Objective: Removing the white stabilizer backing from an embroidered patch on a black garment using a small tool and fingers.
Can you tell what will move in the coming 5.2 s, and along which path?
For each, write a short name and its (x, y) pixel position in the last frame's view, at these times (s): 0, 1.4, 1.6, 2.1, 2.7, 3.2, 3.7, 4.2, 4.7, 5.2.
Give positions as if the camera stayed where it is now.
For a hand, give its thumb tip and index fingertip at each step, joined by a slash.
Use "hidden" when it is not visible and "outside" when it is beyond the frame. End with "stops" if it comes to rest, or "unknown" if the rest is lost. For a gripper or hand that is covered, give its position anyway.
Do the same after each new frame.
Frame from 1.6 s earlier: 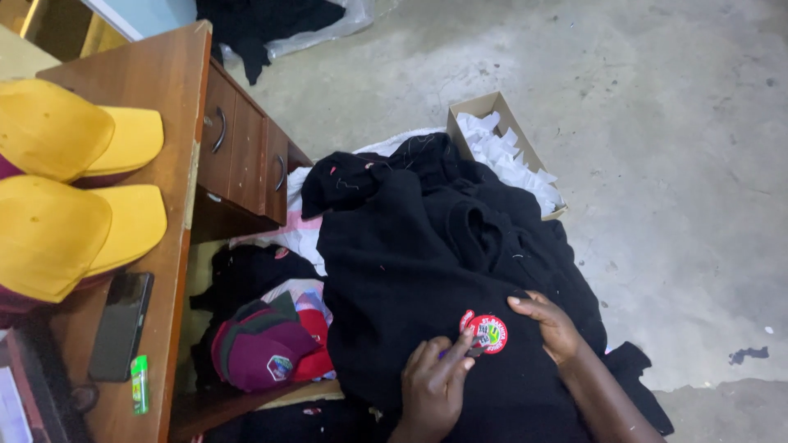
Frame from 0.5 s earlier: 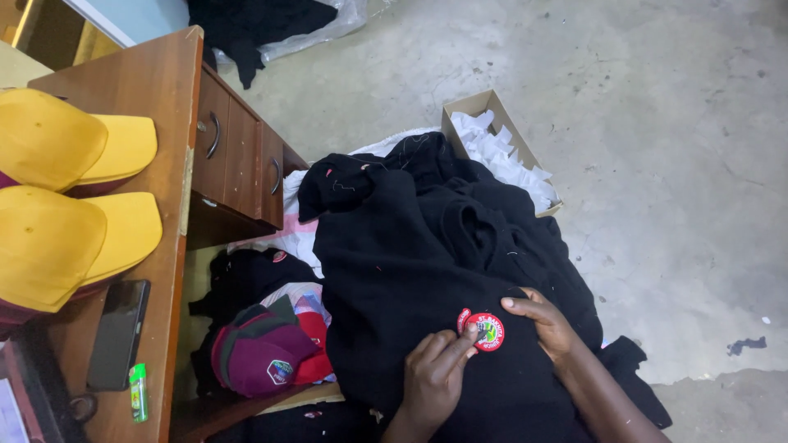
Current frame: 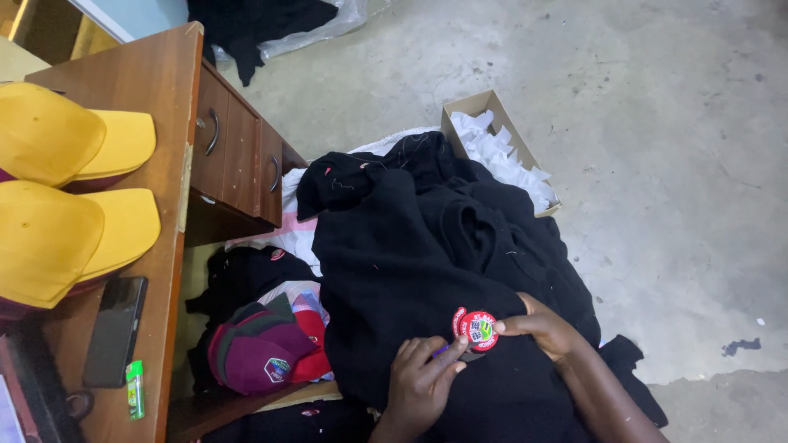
purple thread snips: (449, 351) (453, 349) (448, 337) (442, 308) (457, 312) stops
left hand: (464, 363)/(466, 338) (459, 358)/(456, 331) (452, 353)/(462, 331) (447, 328)/(470, 321) (454, 323)/(474, 322) (464, 325)/(476, 319) (468, 328)/(480, 318) (463, 332)/(480, 322) (464, 333)/(478, 326) (469, 326)/(479, 321)
right hand: (503, 329)/(483, 316) (514, 321)/(498, 304) (516, 325)/(486, 304) (520, 324)/(492, 304) (519, 326)/(498, 302) (514, 326)/(499, 302) (515, 325)/(498, 308) (515, 323)/(493, 308) (511, 326)/(491, 310) (503, 325)/(492, 313)

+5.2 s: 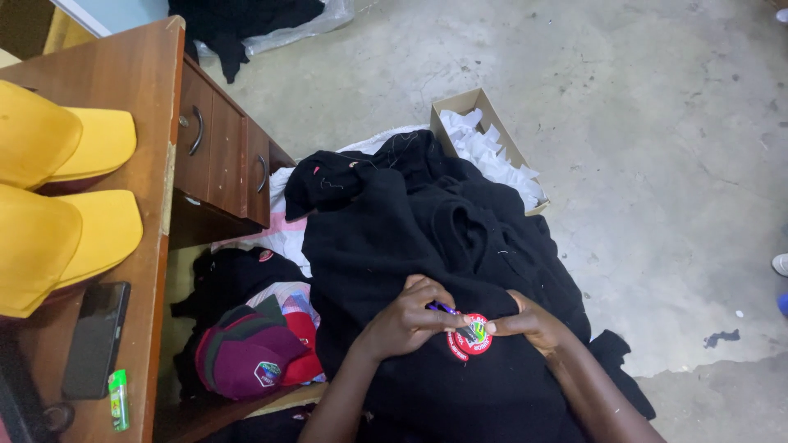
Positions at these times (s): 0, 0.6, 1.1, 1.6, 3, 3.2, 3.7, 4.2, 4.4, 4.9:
purple thread snips: (448, 314) (442, 338) (437, 349) (437, 347) (441, 348) (441, 349) (437, 341) (440, 341) (440, 343) (436, 331)
left hand: (455, 331)/(466, 326) (459, 354)/(466, 328) (458, 358)/(460, 336) (455, 358)/(461, 335) (455, 356)/(462, 332) (455, 356)/(463, 334) (459, 349)/(464, 335) (458, 348)/(463, 332) (459, 348)/(465, 334) (453, 341)/(455, 319)
right hand: (490, 328)/(478, 316) (488, 313)/(478, 298) (481, 316)/(475, 307) (484, 314)/(478, 295) (485, 310)/(486, 291) (484, 311)/(481, 294) (483, 314)/(476, 297) (483, 315)/(478, 294) (482, 317)/(473, 300) (488, 319)/(476, 304)

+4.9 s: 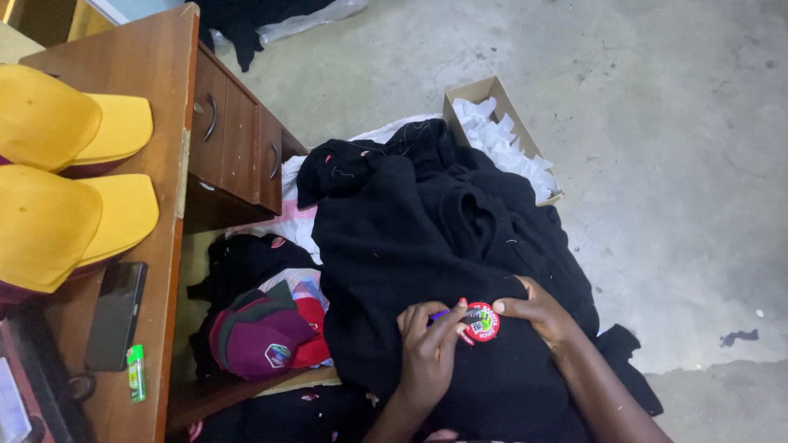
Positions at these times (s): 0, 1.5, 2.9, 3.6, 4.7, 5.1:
black sweater with red embroidered patch: (449, 295) (452, 300) (448, 293) (428, 278) (419, 292) (408, 293)
purple thread snips: (448, 316) (455, 296) hidden (49, 412) (74, 428) (74, 428)
green lighter: (135, 373) (135, 373) (135, 373) (135, 373) (442, 316) (424, 327)
left hand: (465, 327)/(468, 305) (461, 305)/(474, 302) (382, 261)/(375, 237) (102, 395)/(79, 404) (437, 337)/(440, 339) (401, 311)/(417, 342)
right hand: (500, 308)/(489, 292) (504, 306)/(502, 296) (522, 329)/(493, 289) (528, 278)/(513, 256) (479, 304)/(459, 297) (463, 302)/(441, 298)

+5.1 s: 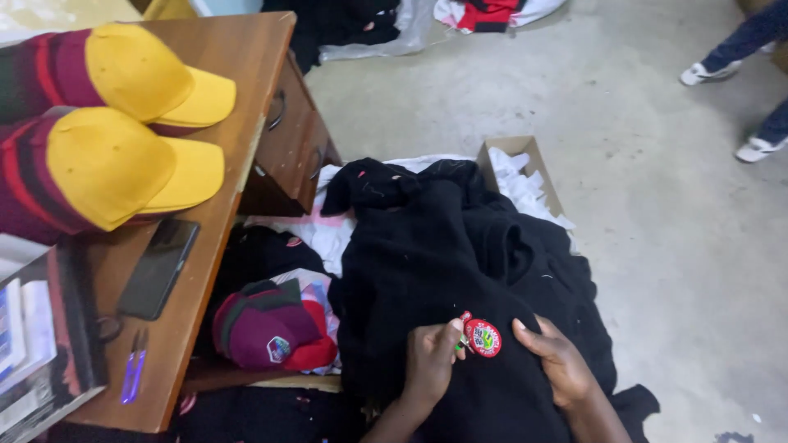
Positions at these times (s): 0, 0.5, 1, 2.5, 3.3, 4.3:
left hand: (456, 323)/(464, 357) (465, 325)/(467, 356) (461, 321)/(459, 357) (472, 337)/(462, 368) (464, 320)/(453, 354) (466, 323)/(454, 357)

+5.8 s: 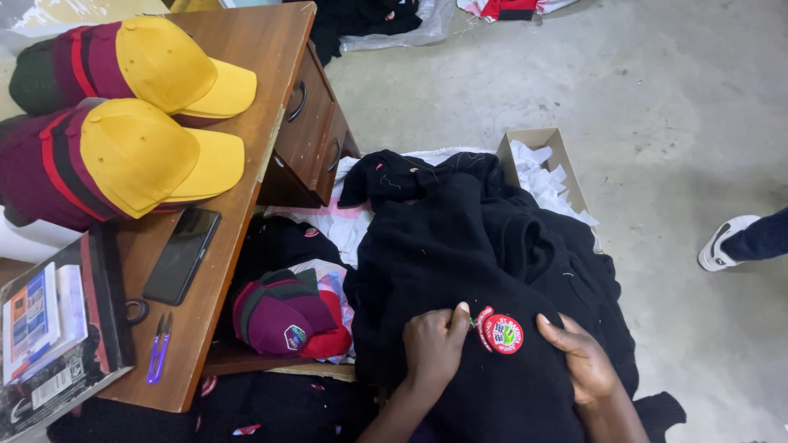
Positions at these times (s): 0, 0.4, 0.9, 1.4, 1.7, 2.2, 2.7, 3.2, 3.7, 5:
black sweater with red embroidered patch: (478, 302) (478, 300) (467, 318) (460, 297) (466, 300) (494, 297) (518, 308) (548, 313) (527, 313) (527, 316)
green lighter: (472, 325) (438, 314) (393, 299) (248, 286) (184, 311) (198, 332) stops
white stabilizer backing sheet: hidden hidden hidden hidden hidden (543, 309) (563, 357) (602, 292) (568, 330) (536, 333)
left hand: (461, 307)/(452, 344) (476, 331)/(468, 358) (434, 302)/(436, 277) (259, 305)/(251, 296) (186, 321)/(162, 302) (512, 360)/(527, 330) (575, 425)/(548, 419) (544, 377)/(527, 372) (541, 339)/(530, 337) (497, 365)/(509, 324)
right hand: (544, 322)/(520, 315) (547, 318)/(519, 312) (544, 323)/(517, 332) (535, 358)/(526, 322) (520, 356)/(512, 338) (561, 338)/(541, 327) (590, 344)/(563, 330) (634, 279)/(664, 304) (591, 305)/(620, 283) (592, 342)/(593, 301)

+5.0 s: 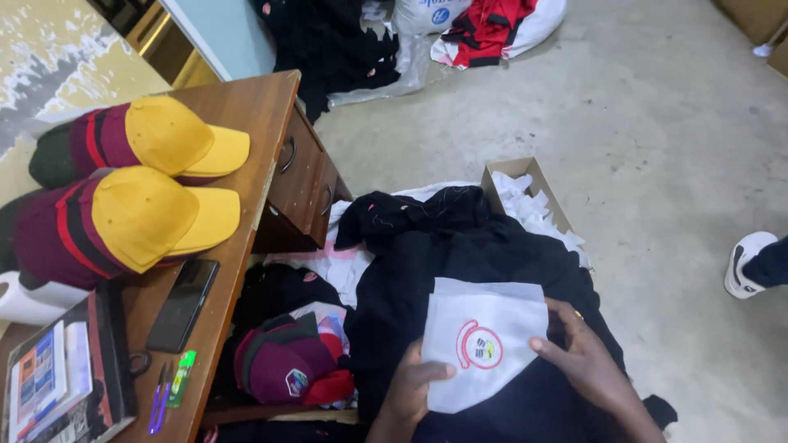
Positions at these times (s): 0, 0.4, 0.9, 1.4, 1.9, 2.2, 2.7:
black sweater with red embroidered patch: (474, 326) (478, 328) (474, 331) (475, 334) (460, 324) (454, 323) (443, 316)
white stabilizer backing sheet: (483, 341) (493, 344) (487, 336) (502, 334) (486, 335) (487, 345) (493, 336)
left hand: (447, 374)/(461, 336) (454, 374)/(469, 342) (450, 366)/(460, 331) (465, 394)/(484, 368) (490, 396)/(508, 393) (489, 392)/(514, 407) (451, 367)/(458, 346)
right hand: (531, 343)/(532, 307) (514, 352)/(533, 336) (542, 340)/(558, 287) (466, 344)/(481, 322) (459, 310)/(469, 293) (495, 281)/(485, 285) (530, 293)/(515, 306)

